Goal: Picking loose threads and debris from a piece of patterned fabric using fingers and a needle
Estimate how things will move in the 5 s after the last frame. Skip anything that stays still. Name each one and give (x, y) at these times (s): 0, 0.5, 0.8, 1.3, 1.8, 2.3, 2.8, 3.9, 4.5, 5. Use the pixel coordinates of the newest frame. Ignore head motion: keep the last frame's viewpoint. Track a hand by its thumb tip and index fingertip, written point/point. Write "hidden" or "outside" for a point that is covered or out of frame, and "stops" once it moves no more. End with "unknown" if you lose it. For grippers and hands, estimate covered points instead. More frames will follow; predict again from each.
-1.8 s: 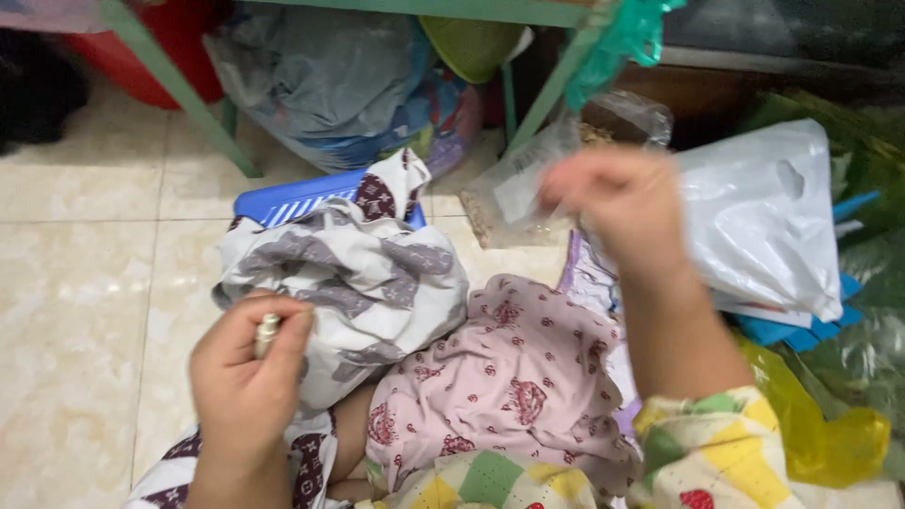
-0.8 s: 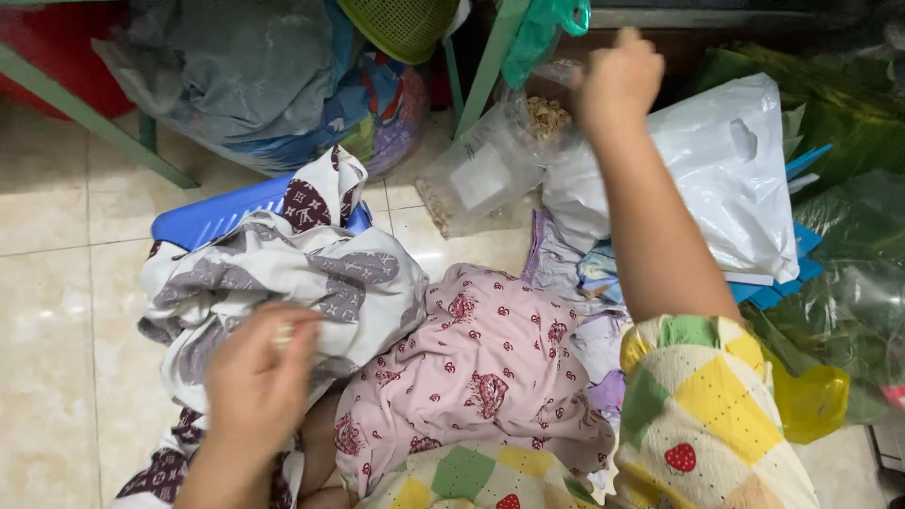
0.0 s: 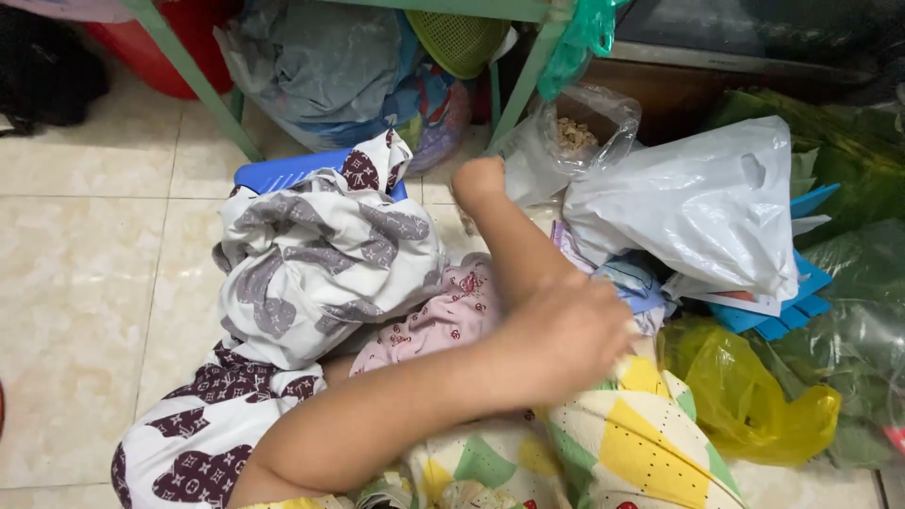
white fabric with maroon monogram pattern: (322, 262) (322, 262) (322, 262) (342, 261) (332, 252) (328, 253) (329, 248) (322, 254) (318, 253) (316, 249)
seam ripper with cream handle: (631, 328) (632, 356) (651, 430) (245, 173) (232, 174) (219, 174) (236, 182) (208, 194) (191, 190) (242, 205)
left hand: (628, 328)/(609, 342) (629, 369)/(611, 362) (640, 441)/(645, 425) (268, 169)/(260, 159) (236, 151)/(233, 150) (241, 159)/(235, 153) (255, 170)/(251, 148) (235, 183)/(234, 175) (217, 166)/(215, 158) (280, 188)/(255, 175)
right hand: (477, 186)/(476, 192) (474, 207)/(477, 204) (459, 201)/(460, 204) (355, 208)/(366, 205) (323, 176)/(339, 172) (323, 181)/(324, 191) (323, 191)/(313, 180) (340, 199)/(332, 187) (345, 172)/(338, 180) (344, 165)/(331, 179)

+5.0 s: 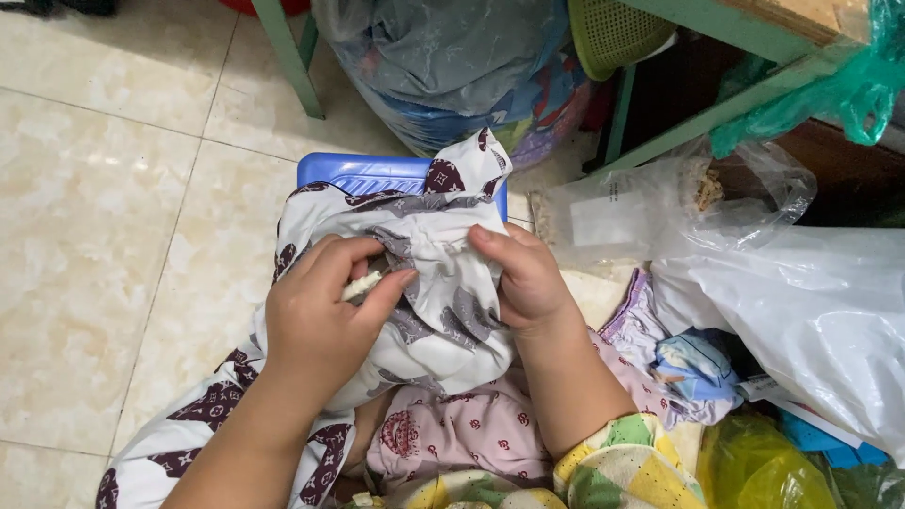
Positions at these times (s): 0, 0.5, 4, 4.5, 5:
white fabric with maroon monogram pattern: (410, 304) (404, 299) (364, 305) (363, 302) (374, 311)
seam ripper with cream handle: (362, 284) (308, 273) hidden hidden hidden
left hand: (411, 265)/(383, 244) (347, 255)/(352, 259) unknown
right hand: (482, 229)/(462, 245) (478, 231)/(480, 245) (394, 257)/(394, 249) (394, 252)/(393, 249) (431, 251)/(424, 246)

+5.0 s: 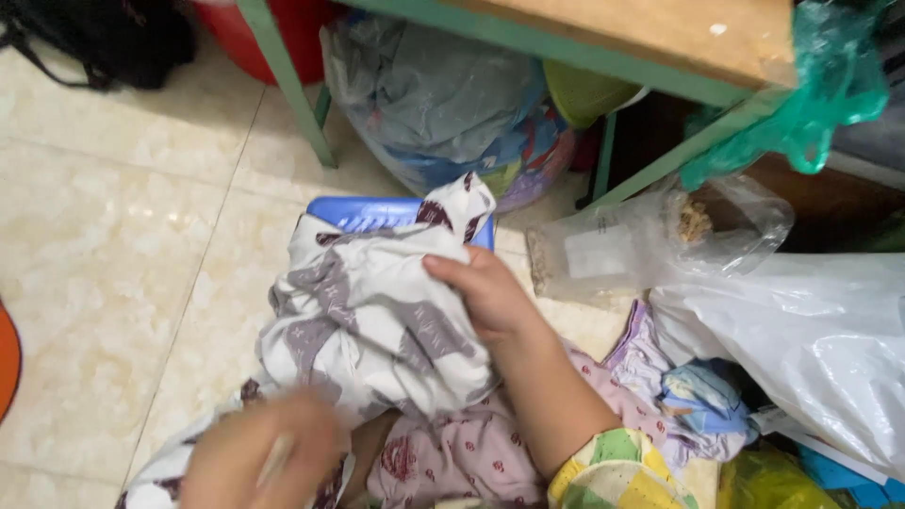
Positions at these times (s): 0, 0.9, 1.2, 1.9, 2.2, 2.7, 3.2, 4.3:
white fabric with maroon monogram pattern: (379, 318) (385, 277) (386, 273) stops
right hand: (432, 265)/(426, 262) (453, 265)/(439, 266) (451, 265)/(438, 263) stops

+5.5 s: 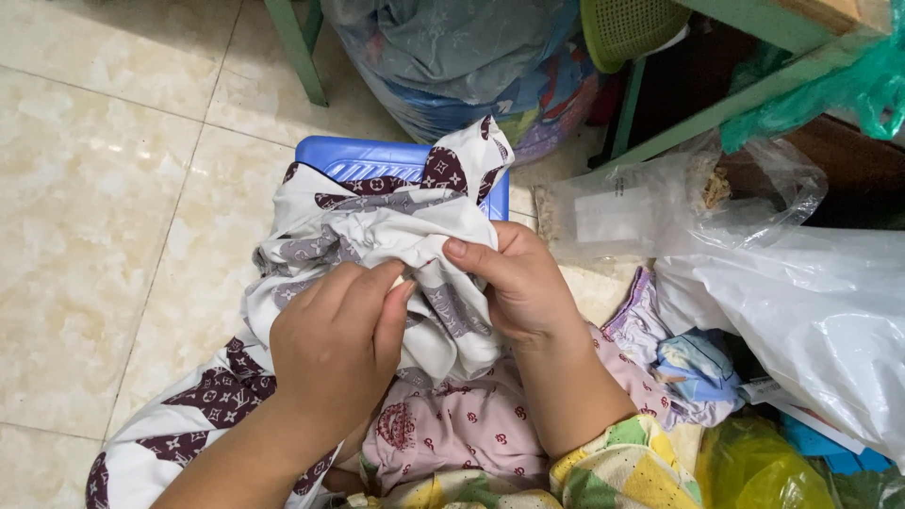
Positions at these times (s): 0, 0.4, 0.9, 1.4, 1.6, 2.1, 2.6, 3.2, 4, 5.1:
white fabric with maroon monogram pattern: (390, 252) (387, 270) (394, 289) (393, 291) (396, 291) (409, 284) (410, 288) (418, 286) (393, 274) (395, 273)
seam ripper with cream handle: (400, 280) (388, 311) (290, 210) (277, 218) (291, 220) (387, 297) (397, 295) (411, 286) hidden hidden
left hand: (402, 284)/(395, 264) (395, 305)/(391, 287) (320, 212)/(331, 202) (300, 201)/(312, 195) (315, 207)/(314, 189) (390, 311)/(396, 278) (394, 307)/(402, 272) (401, 297)/(408, 268) (405, 317)/(414, 290) (405, 317)/(414, 292)
right hand: (457, 252)/(445, 248) (447, 253)/(435, 243) (446, 273)/(450, 274) (430, 302)/(433, 282) (440, 275)/(444, 264) (465, 262)/(447, 251) (467, 256)/(450, 247) (470, 253)/(456, 248) (466, 246)/(447, 235) (467, 240)/(447, 232)

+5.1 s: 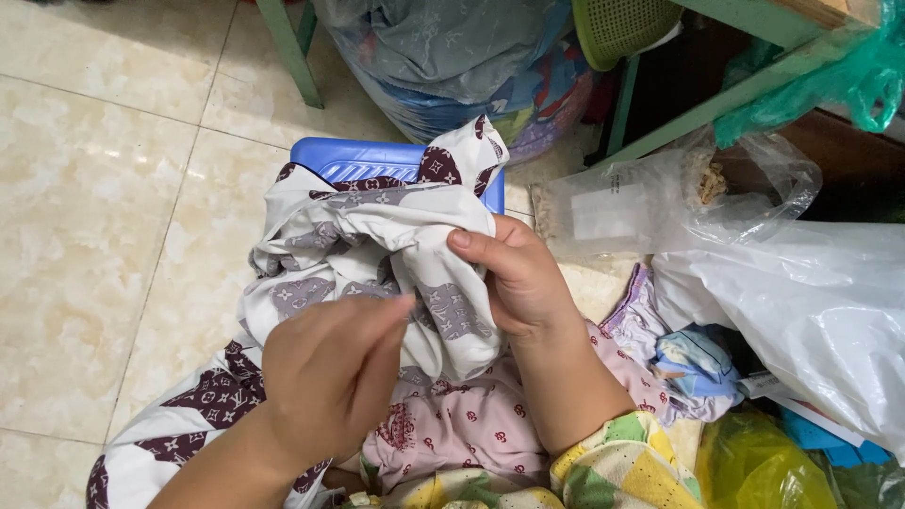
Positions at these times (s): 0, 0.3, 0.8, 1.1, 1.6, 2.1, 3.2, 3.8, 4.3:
white fabric with maroon monogram pattern: (389, 276) (410, 283) (412, 282) (398, 260) (410, 281) stops
left hand: (399, 320)/(406, 295) (392, 290)/(400, 262) (390, 289)/(399, 261) (400, 300)/(407, 273) (386, 297)/(393, 268) (387, 292)/(394, 262) (389, 304)/(394, 274) (390, 293)/(397, 264) (390, 290)/(397, 262)

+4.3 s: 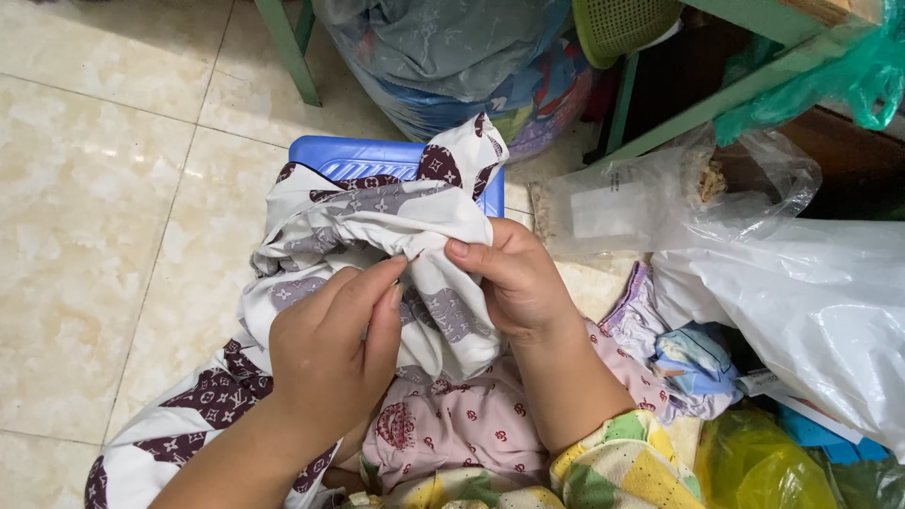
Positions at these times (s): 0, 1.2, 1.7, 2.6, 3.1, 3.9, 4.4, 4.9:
white fabric with maroon monogram pattern: (410, 283) (386, 279) (408, 282) (407, 282) (403, 284) (400, 292) stops
seam ripper with cream handle: (399, 279) hidden (393, 281) (391, 277) (392, 259) (394, 239) (391, 241) (388, 246)
left hand: (391, 290)/(398, 262) (377, 320)/(382, 301) (388, 288)/(395, 262) (387, 286)/(391, 257) (378, 299)/(380, 274) (390, 249)/(393, 234) (388, 253)/(390, 237) (387, 255)/(389, 238)

